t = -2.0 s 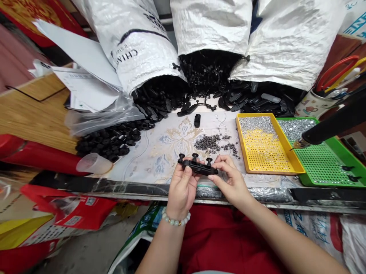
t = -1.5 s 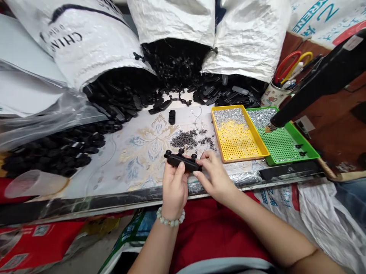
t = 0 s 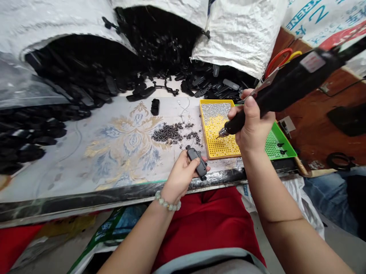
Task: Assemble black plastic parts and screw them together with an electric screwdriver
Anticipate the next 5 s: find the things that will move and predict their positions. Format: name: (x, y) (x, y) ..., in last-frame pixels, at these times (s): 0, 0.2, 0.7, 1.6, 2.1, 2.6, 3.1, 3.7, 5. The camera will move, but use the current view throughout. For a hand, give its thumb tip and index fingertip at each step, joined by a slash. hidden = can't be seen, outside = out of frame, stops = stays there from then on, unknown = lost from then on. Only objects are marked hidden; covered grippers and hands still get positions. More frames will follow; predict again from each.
black plastic assembly with knobs: (197, 162) (196, 162) (196, 163) (195, 159) (195, 159) (195, 159) (195, 159) (193, 159) (191, 156)
black electric screwdriver: (283, 88) (266, 92) (242, 99) (266, 116) (259, 121) (275, 112) (243, 121) (293, 114) (269, 127)
left hand: (201, 158)/(197, 157) (201, 158)/(197, 155) (201, 158)/(198, 156) (204, 159)/(198, 153) (205, 164)/(197, 150) (204, 164)/(199, 150) (203, 163)/(199, 148) (202, 163)/(195, 149) (200, 164)/(193, 146)
right hand: (243, 101)/(243, 97) (221, 112)/(213, 108) (200, 119)/(195, 115) (239, 121)/(233, 124) (232, 127)/(228, 129) (229, 126)/(222, 115) (197, 141)/(196, 137) (245, 122)/(242, 117) (228, 140)/(223, 129)

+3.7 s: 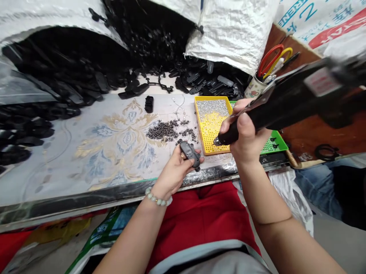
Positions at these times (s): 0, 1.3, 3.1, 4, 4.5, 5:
black plastic assembly with knobs: (189, 154) (188, 151) (77, 135) (174, 151) (176, 150) (190, 156)
black electric screwdriver: (286, 103) (262, 115) (296, 72) stops
small black plastic cap: hidden hidden hidden (182, 154) (183, 152) (191, 157)
left hand: (198, 157)/(191, 144) (197, 158)/(189, 141) (101, 134)/(89, 134) (182, 162)/(166, 139) (185, 163)/(172, 140) (199, 160)/(190, 146)
right hand: (240, 114)/(238, 109) (224, 131)/(218, 121) (193, 154)/(189, 138) (185, 161)/(181, 149) (183, 158)/(186, 153) unknown

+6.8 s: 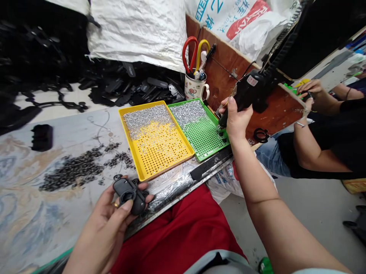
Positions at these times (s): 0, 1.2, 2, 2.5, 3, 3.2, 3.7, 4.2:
black plastic assembly with knobs: (129, 196) (118, 200) outside hidden hidden hidden hidden hidden
black electric screwdriver: (246, 95) (176, 131) (192, 93) stops
black oblong plastic housing: (42, 137) (42, 137) (42, 137) (42, 137) (22, 142) outside outside outside
black plastic frame with knobs: (57, 102) (57, 102) (57, 102) (57, 102) (57, 102) (57, 102) (58, 108) (96, 181)
left hand: (138, 195)/(131, 181) (130, 200)/(125, 184) outside outside (10, 159)/(4, 149) outside outside (38, 229)/(62, 202)

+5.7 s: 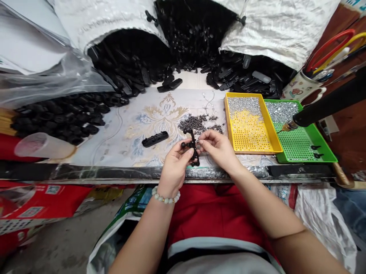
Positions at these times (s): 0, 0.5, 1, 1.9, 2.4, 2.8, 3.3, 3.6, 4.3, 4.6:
right hand: (199, 142)/(200, 141) (204, 139)/(201, 141) (202, 144)/(195, 145) (202, 143)/(197, 142) (212, 126)/(210, 131) (210, 128)/(208, 130) (203, 147)/(201, 148) (201, 147)/(201, 151) (201, 151)/(202, 152) (201, 149)/(200, 150)

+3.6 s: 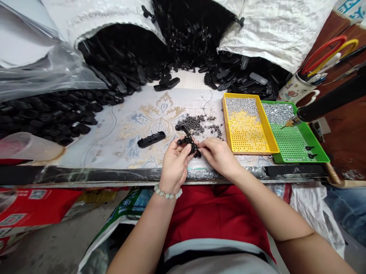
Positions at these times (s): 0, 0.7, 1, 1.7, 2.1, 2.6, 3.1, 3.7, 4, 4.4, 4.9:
black oblong plastic housing: (152, 139) (152, 139) (152, 139) (152, 139) (157, 146) (170, 143) (185, 148) (189, 152) (193, 154) (194, 155) (192, 149)
black plastic frame with knobs: (190, 142) (191, 143) (189, 144) (197, 149) (210, 140) (208, 142) (202, 146) (197, 149) (199, 149) (198, 149) (196, 151)
left hand: (192, 146)/(186, 140) (193, 147)/(187, 141) (189, 146)/(186, 139) (194, 152)/(188, 137) (153, 149)/(165, 139) (176, 140)/(176, 139) (185, 145)/(181, 133) (193, 151)/(187, 136) (196, 154)/(192, 141) (197, 155)/(193, 141) (191, 148)/(191, 137)
right hand: (200, 148)/(199, 152) (199, 152)/(200, 152) (200, 150)/(198, 151) (197, 155)/(194, 154) (209, 143)/(211, 144) (204, 145)/(206, 145) (197, 151)/(201, 149) (193, 151)/(199, 151) (195, 149)/(200, 149) (195, 150)/(202, 151) (192, 149)/(202, 148)

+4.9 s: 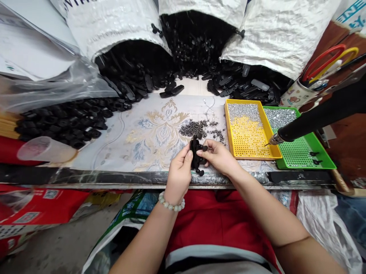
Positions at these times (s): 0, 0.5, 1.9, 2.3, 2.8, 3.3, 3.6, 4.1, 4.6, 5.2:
black oblong plastic housing: (195, 154) (198, 151) (186, 154) (183, 155) (182, 152) (184, 158) (193, 168) (192, 162) (191, 157) (191, 156)
black plastic frame with knobs: (199, 156) (202, 153) (187, 152) (185, 153) (185, 150) (183, 151) (200, 168) (199, 162) (197, 155) (190, 148)
black oblong plastic cover: hidden hidden hidden (212, 84) (204, 130) (193, 161) (192, 161) (199, 161) (189, 156) (191, 159)
left hand: (194, 153)/(195, 142) (203, 157)/(198, 141) (191, 150)/(186, 145) (187, 149)/(183, 143) (188, 154)/(180, 143) (185, 155)/(181, 145) (193, 162)/(185, 144) (203, 169)/(195, 142) (187, 152)/(189, 146) (185, 154)/(184, 149)
right hand: (195, 153)/(205, 153) (198, 154)/(207, 153) (217, 103)/(214, 105) (216, 88)/(214, 89) (214, 137)/(212, 132) (200, 163)/(193, 155) (198, 161)/(194, 152) (200, 162)/(194, 161) (210, 167)/(200, 162) (199, 168)/(203, 163)

